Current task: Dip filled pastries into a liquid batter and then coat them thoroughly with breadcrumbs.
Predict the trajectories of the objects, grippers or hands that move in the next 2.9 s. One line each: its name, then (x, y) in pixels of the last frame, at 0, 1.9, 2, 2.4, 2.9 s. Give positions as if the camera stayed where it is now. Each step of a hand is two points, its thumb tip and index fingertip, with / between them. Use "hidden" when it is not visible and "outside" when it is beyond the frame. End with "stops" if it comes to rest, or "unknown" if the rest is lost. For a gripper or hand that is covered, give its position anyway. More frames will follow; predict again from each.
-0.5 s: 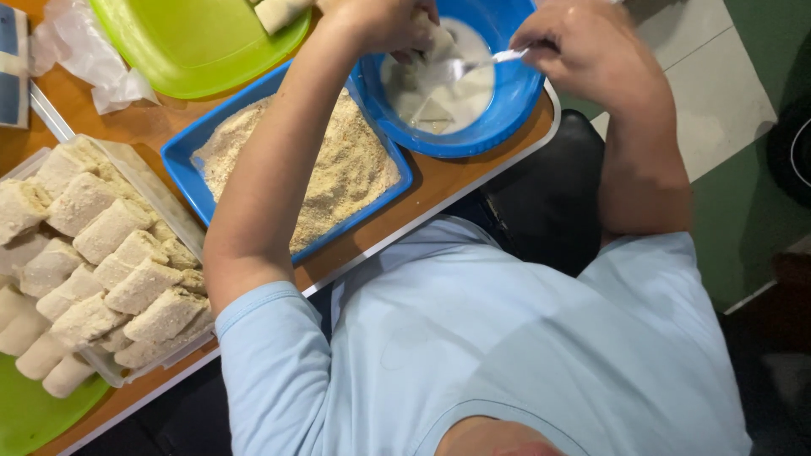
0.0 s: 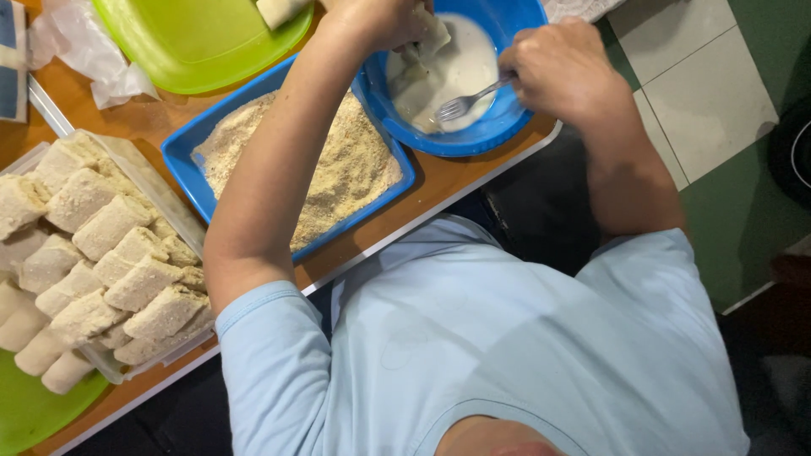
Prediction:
metal fork: (479, 95) (442, 45) (442, 48) (476, 85) (498, 68)
right hand: (522, 80)/(510, 73) (491, 32)/(484, 35) (484, 37)/(478, 39) (515, 57)/(505, 66) (548, 53)/(538, 56)

